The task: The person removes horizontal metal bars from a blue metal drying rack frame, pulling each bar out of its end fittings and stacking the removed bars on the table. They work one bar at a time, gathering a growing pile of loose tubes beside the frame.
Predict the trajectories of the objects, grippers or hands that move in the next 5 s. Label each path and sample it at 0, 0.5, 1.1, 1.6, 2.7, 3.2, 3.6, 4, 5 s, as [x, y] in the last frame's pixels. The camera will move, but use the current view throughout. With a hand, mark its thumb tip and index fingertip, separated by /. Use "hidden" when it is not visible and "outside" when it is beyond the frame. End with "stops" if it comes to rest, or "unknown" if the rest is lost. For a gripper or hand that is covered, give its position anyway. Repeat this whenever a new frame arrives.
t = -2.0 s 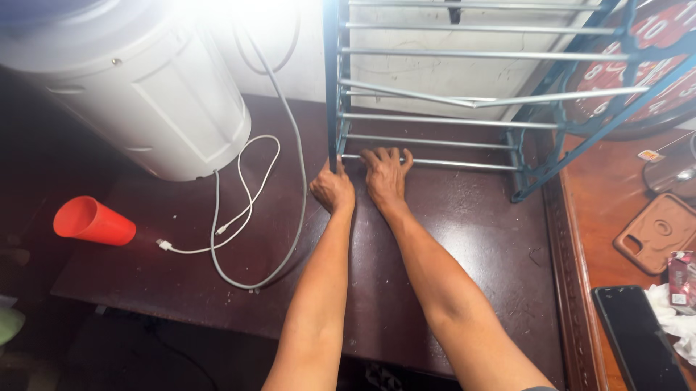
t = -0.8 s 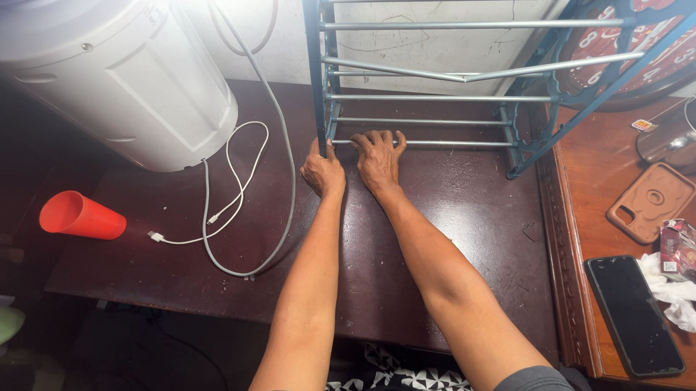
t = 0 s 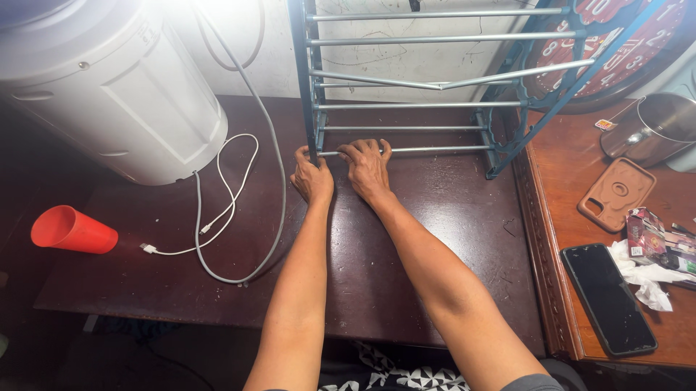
blue rack frame: [432, 67] [428, 70] [421, 74] [417, 75] [402, 65] stops
left hand: [321, 157]/[308, 149] [336, 170]/[300, 149] [349, 170]/[307, 156] [401, 173]/[400, 153] [423, 152]/[427, 147] [436, 153]/[437, 145] [440, 151]/[441, 146] [435, 150]/[438, 146] [431, 156]/[438, 154]
right hand: [343, 156]/[339, 150] [353, 164]/[341, 153] [422, 157]/[425, 146] [486, 169]/[518, 169] [478, 156]/[486, 164] [478, 153]/[483, 164] stops

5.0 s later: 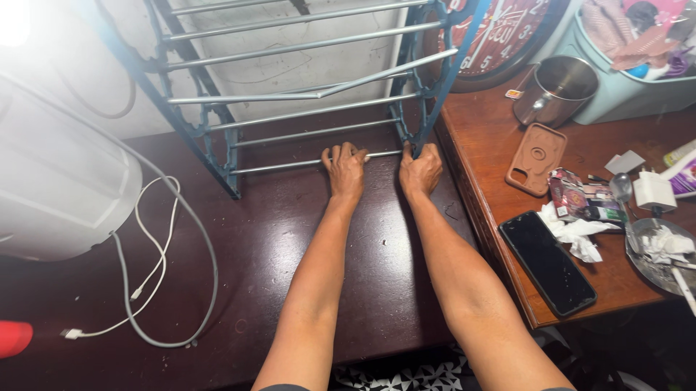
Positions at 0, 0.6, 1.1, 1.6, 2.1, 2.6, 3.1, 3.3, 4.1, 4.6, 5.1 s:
left hand: [360, 158]/[367, 155] [370, 159]/[365, 149] [345, 152]/[337, 141] [398, 108]/[386, 91] [408, 63]/[413, 52] [413, 58]/[420, 51] [412, 58]/[421, 54] [417, 67]/[426, 63] [361, 61]/[393, 58] [201, 96]/[219, 80] [163, 94]/[186, 70]
right hand: [406, 144]/[414, 155] [404, 141]/[414, 154] [399, 148]/[421, 134] [430, 95]/[456, 73] [438, 68]/[467, 38] [446, 57]/[474, 31] [447, 56]/[473, 30] [447, 60]/[474, 33] [388, 68]/[384, 57] [293, 86]/[292, 75] [286, 91]/[282, 91]

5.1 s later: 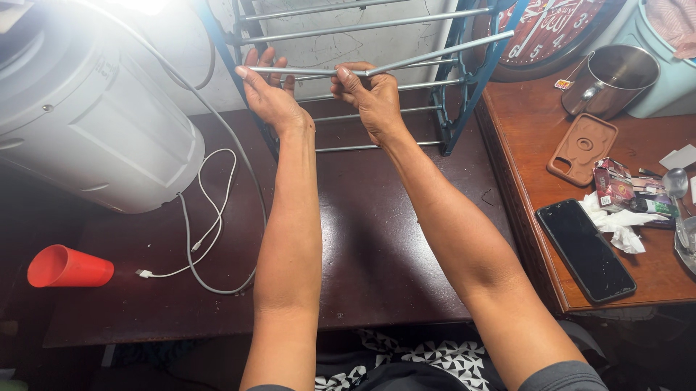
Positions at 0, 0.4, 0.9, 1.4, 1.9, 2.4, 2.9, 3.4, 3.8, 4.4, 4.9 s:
bent metal tube: [368, 73] [367, 74] [367, 78] [375, 86] [370, 128] [368, 146] [370, 151] stops
left hand: [237, 69]/[255, 51] [235, 69]/[255, 51] [236, 71]/[256, 54] [266, 64]/[278, 54] [308, 108]/[319, 107] [327, 128]/[336, 128] [342, 135]/[343, 134] [344, 139]/[345, 139] stops
right hand: [342, 71]/[337, 71] [340, 71]/[336, 74] [340, 75]/[336, 75] [352, 82]/[348, 82] [373, 125]/[369, 128] [367, 155]/[379, 153] [370, 154]/[371, 147] [372, 155]/[374, 151] [376, 155]/[376, 153] [383, 155]/[380, 152] [377, 154]/[380, 151]

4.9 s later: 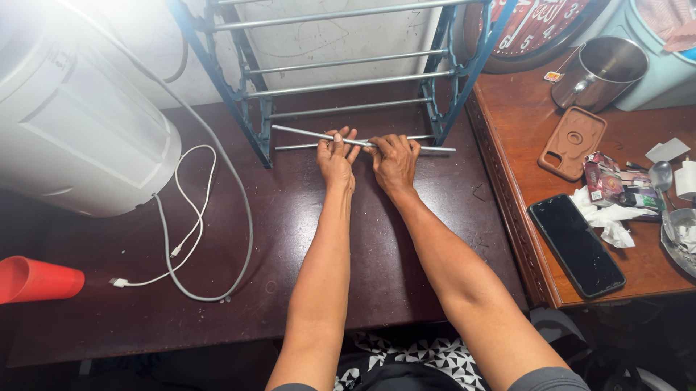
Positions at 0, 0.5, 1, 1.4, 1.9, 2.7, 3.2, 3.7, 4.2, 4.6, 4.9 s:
left hand: [338, 135]/[338, 131] [313, 127]/[338, 126] [311, 135]/[339, 140] [311, 138]/[337, 143] [311, 136]/[337, 142] [310, 132]/[337, 140] [311, 132]/[337, 140] [306, 132]/[332, 128] [314, 128]/[334, 129] [369, 147]/[354, 131] [364, 151]/[353, 146]

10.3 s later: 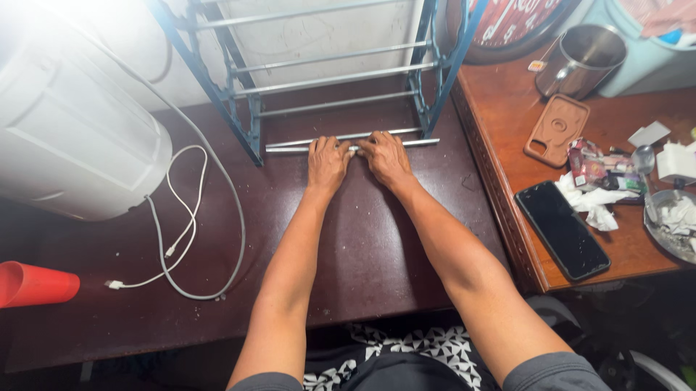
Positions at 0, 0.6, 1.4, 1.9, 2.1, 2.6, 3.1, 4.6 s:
straight metal tube: [336, 79] [336, 79] [347, 78] [346, 78] [347, 79] [348, 80] [352, 80] [358, 84]
blue rack frame: [332, 52] [332, 52] [332, 52] [332, 52] [332, 52] [332, 52] [337, 27] [342, 31]
left hand: [352, 153]/[349, 144] [310, 123]/[304, 121] [231, 90]/[242, 79] [230, 87]/[246, 77] [231, 87]/[246, 79] [230, 87]/[247, 79] [234, 88]/[249, 80] [239, 84]/[260, 85]
right hand: [361, 152]/[358, 144] [344, 126]/[349, 114] [264, 79]/[265, 91] [268, 79]/[265, 92] [270, 78]/[268, 93] [273, 79]/[273, 91] [278, 81]/[276, 93] [282, 88]/[279, 94]

